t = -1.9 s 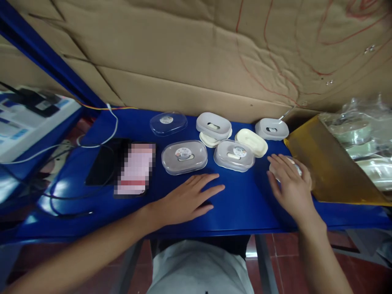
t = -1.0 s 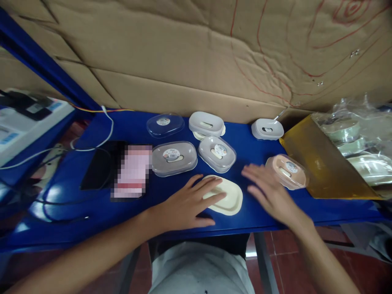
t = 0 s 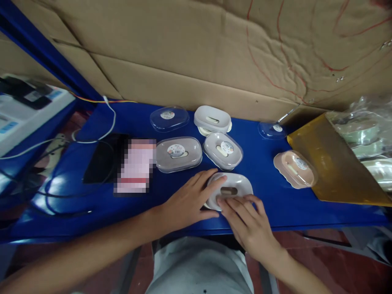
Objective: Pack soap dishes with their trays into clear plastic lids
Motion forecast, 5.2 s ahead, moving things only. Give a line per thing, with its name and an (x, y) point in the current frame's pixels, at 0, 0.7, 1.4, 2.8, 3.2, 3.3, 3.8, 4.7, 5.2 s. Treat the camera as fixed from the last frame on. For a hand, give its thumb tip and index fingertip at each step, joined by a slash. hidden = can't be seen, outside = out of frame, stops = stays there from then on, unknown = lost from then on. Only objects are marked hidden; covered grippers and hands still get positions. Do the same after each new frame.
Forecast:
gray soap dish 2: (223, 152) (223, 152) (223, 152) (223, 152) (223, 152) (223, 152) (257, 140) (275, 134) (275, 134)
clear plastic lid 2: (224, 149) (224, 149) (224, 149) (224, 149) (224, 149) (224, 149) (260, 138) (278, 132) (278, 132)
gray soap dish 3: (229, 191) (221, 187) (220, 191) (220, 186) (221, 185) (223, 191) (218, 193) (216, 184) (214, 175)
clear plastic lid 3: (273, 130) (273, 130) (273, 130) (222, 185) (223, 184) (224, 190) (221, 191) (219, 181) (216, 173)
gray soap dish 4: (213, 118) (213, 118) (213, 118) (213, 118) (213, 118) (213, 118) (213, 118) (246, 124) (246, 130)
cream tray 4: (214, 130) (214, 130) (214, 130) (214, 130) (214, 130) (214, 130) (214, 130) (214, 130) (235, 150)
left hand: (219, 212)/(227, 178) (211, 206)/(224, 180) (206, 204)/(221, 181) (214, 209)/(221, 166) (215, 208)/(224, 172) (215, 213)/(225, 178) (214, 208)/(222, 179) (215, 199)/(222, 176) (211, 190)/(216, 177)
right hand: (229, 214)/(215, 201) (219, 212)/(206, 199) (266, 145)/(268, 132) (215, 207)/(217, 172) (230, 192)/(222, 171) (234, 164)/(228, 150) (258, 149)/(262, 136) (237, 142)/(231, 131) (242, 164)/(237, 157)

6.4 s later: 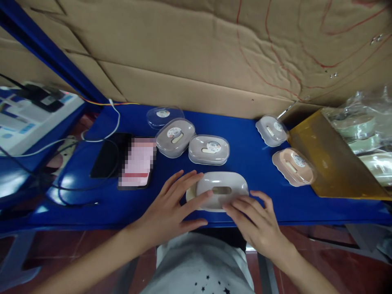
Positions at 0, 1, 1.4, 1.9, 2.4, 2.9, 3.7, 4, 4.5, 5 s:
gray soap dish 4: (222, 190) (208, 196) (207, 197) (208, 197) (214, 162) (215, 162) (212, 164) (211, 164) (228, 161) (227, 163)
clear plastic lid 4: (165, 117) (165, 117) (165, 117) (203, 121) (238, 130) (244, 149) (213, 162) (212, 162) (231, 159) (238, 158)
left hand: (205, 213)/(211, 192) (196, 214)/(196, 210) (198, 219)/(201, 204) (195, 215)/(201, 209) (204, 175)/(205, 174) (200, 175)/(212, 164) (201, 177)/(205, 169) (200, 175)/(203, 170) (184, 148)/(182, 136) (185, 150)/(182, 139)
right hand: (237, 213)/(223, 208) (226, 214)/(216, 203) (207, 134)/(189, 128) (205, 129)/(210, 133) (239, 141)/(245, 137) (246, 163)/(247, 144) (228, 181)/(218, 167) (226, 180)/(215, 167) (231, 174)/(233, 158) (239, 170)/(240, 153)

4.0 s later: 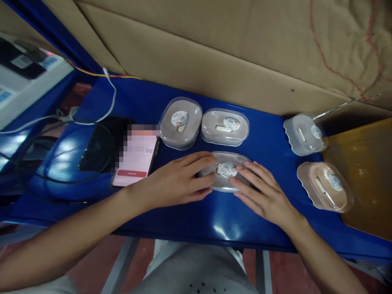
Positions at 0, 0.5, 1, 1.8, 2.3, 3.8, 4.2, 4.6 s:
gray soap dish 1: (181, 125) (183, 127) (192, 145) (201, 142) (201, 142) (200, 126) (203, 126) (206, 124)
clear plastic lid 1: (181, 121) (183, 122) (192, 135) (177, 107) stops
gray soap dish 3: (225, 129) (225, 129) (225, 129) (225, 129) (225, 129) (236, 139) (230, 133) (263, 130)
gray soap dish 4: (225, 173) (246, 171) (244, 173) (244, 173) (237, 179) (297, 146) stops
clear plastic lid 4: (226, 171) (250, 167) (259, 169) (260, 151) (268, 179) stops
left hand: (209, 185)/(213, 179) (192, 146)/(191, 131) (194, 153)/(191, 139) (202, 168)/(203, 151) (204, 162)/(206, 152) (195, 148)/(201, 139) (201, 159)/(206, 150) (207, 166)/(216, 147)
right hand: (239, 192)/(230, 179) (246, 186)/(253, 169) (258, 184)/(265, 165) (252, 184)/(250, 169) (244, 199)/(236, 187) (233, 140)/(232, 134) (230, 145)/(224, 134) (268, 121)/(260, 113)

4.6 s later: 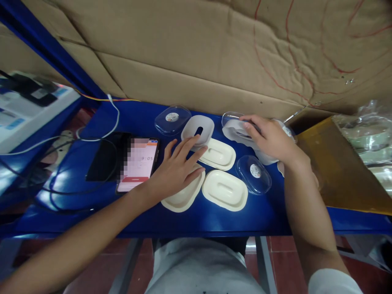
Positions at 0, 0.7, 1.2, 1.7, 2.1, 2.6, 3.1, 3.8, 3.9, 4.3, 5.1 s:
gray soap dish 2: (284, 131) (284, 131) (284, 131) (284, 131) (284, 131) (284, 131) (284, 131) (284, 131) (284, 131) (284, 131) (283, 141)
clear plastic lid 2: (286, 130) (286, 130) (286, 130) (286, 130) (286, 130) (286, 130) (286, 130) (283, 131) (285, 134) (307, 125) (259, 136)
gray soap dish 3: (240, 131) (234, 120) stops
gray soap dish 4: (266, 154) (267, 145) (270, 144) stops
cream tray 4: (225, 190) (230, 185) (230, 179) (224, 194) stops
peach soap dish: (302, 175) (302, 175) (291, 175) (283, 172) (230, 171) (219, 168) (232, 166) (241, 144) stops
clear plastic lid 5: (306, 172) (306, 172) (298, 173) (288, 169) (232, 170) (258, 182) stops
cream tray 5: hidden hidden hidden hidden hidden hidden (218, 180) (217, 168) stops
left hand: (201, 166)/(207, 149) (211, 184)/(219, 171) (210, 179)/(216, 175) (212, 186)/(218, 182) (219, 193)/(218, 154) (216, 187)/(211, 150) (214, 184)/(217, 167) (204, 180)/(214, 180) (207, 180)/(214, 180) (208, 181)/(220, 178) (210, 183)/(216, 181)
right hand: (243, 125)/(238, 120) (256, 150)/(254, 141) (287, 178)/(292, 161) (281, 178)/(286, 161) (230, 190)/(232, 165) (220, 189)/(216, 171) (253, 160)/(243, 158) (278, 137)/(284, 126) (277, 143)/(286, 131) (299, 131)/(310, 125) (279, 142)/(277, 141)

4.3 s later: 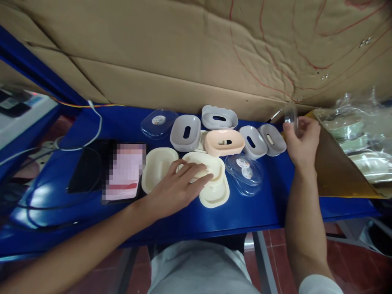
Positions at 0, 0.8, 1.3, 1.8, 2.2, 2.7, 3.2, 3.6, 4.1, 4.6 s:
cream tray 1: (160, 169) (160, 169) (160, 169) (160, 169) (160, 169) (160, 169) (160, 169) (160, 169) (179, 166) (186, 176)
gray soap dish 2: (272, 140) (271, 136) (273, 136) (238, 127) (260, 135) stops
clear plastic lid 2: (291, 119) (248, 133) (248, 133) hidden hidden hidden hidden hidden hidden hidden
cream tray 2: hidden hidden (264, 141) (264, 141) (264, 135) (264, 136) (244, 138) (259, 124) (239, 159) (239, 159)
peach soap dish: (225, 142) (225, 142) (225, 142) (225, 142) (225, 142) (225, 142) (225, 142) (231, 145) (210, 145) (207, 145)
clear plastic lid 5: (247, 176) (247, 176) (247, 176) (247, 176) (247, 176) (247, 176) (247, 176) (247, 176) (247, 176) (273, 177)
cream tray 5: (203, 167) (203, 168) (202, 169) (201, 168) (202, 168) (204, 172) (239, 179) (243, 177) stops
left hand: (199, 182)/(210, 177) (201, 184)/(207, 181) (200, 184)/(206, 181) (197, 184)/(206, 182) (204, 191)/(209, 177) (206, 199)/(214, 171) (235, 198)/(240, 173) (229, 179)/(232, 159) (209, 180)/(210, 159) (197, 210)/(203, 192)
right hand: (283, 126)/(293, 120) (267, 138)/(265, 137) (270, 137)/(270, 133) (244, 139)/(238, 130) (265, 140)/(266, 136) (262, 141)/(266, 139) (251, 144)/(250, 137) (262, 132)/(259, 125) (276, 149)/(271, 132) (262, 189)/(267, 170)

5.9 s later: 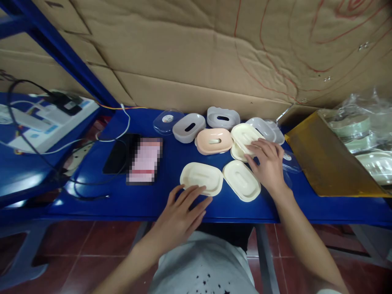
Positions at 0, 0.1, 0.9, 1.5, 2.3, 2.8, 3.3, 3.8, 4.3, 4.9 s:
cream tray 1: (202, 179) (197, 173) (193, 166) stops
cream tray 4: (242, 180) (242, 180) (230, 192) (229, 197) (225, 193) (226, 194) (226, 193) (226, 194) (235, 205) (226, 196)
peach soap dish: (214, 141) (214, 141) (214, 141) (214, 141) (214, 141) (214, 141) (214, 141) (216, 140) (231, 188) (226, 196)
clear plastic lid 5: (275, 175) (275, 175) (274, 175) (231, 192) (226, 190) (227, 188) (261, 181) (277, 179) stops
left hand: (200, 209)/(212, 201) (197, 201)/(206, 191) (214, 210)/(217, 206) (216, 206)/(221, 187) (215, 206)/(218, 187) (215, 207)/(219, 188) (188, 186)/(194, 176) (209, 154)/(216, 140) (218, 202)/(227, 192) (212, 210)/(218, 202)
right hand: (248, 154)/(243, 147) (253, 159)/(249, 147) (266, 189)/(275, 176) (238, 215)/(233, 201) (234, 211)/(226, 197) (238, 211)/(233, 196) (265, 201)/(265, 187) (233, 210)/(230, 197) (245, 215)/(253, 196) (239, 217)/(233, 208)

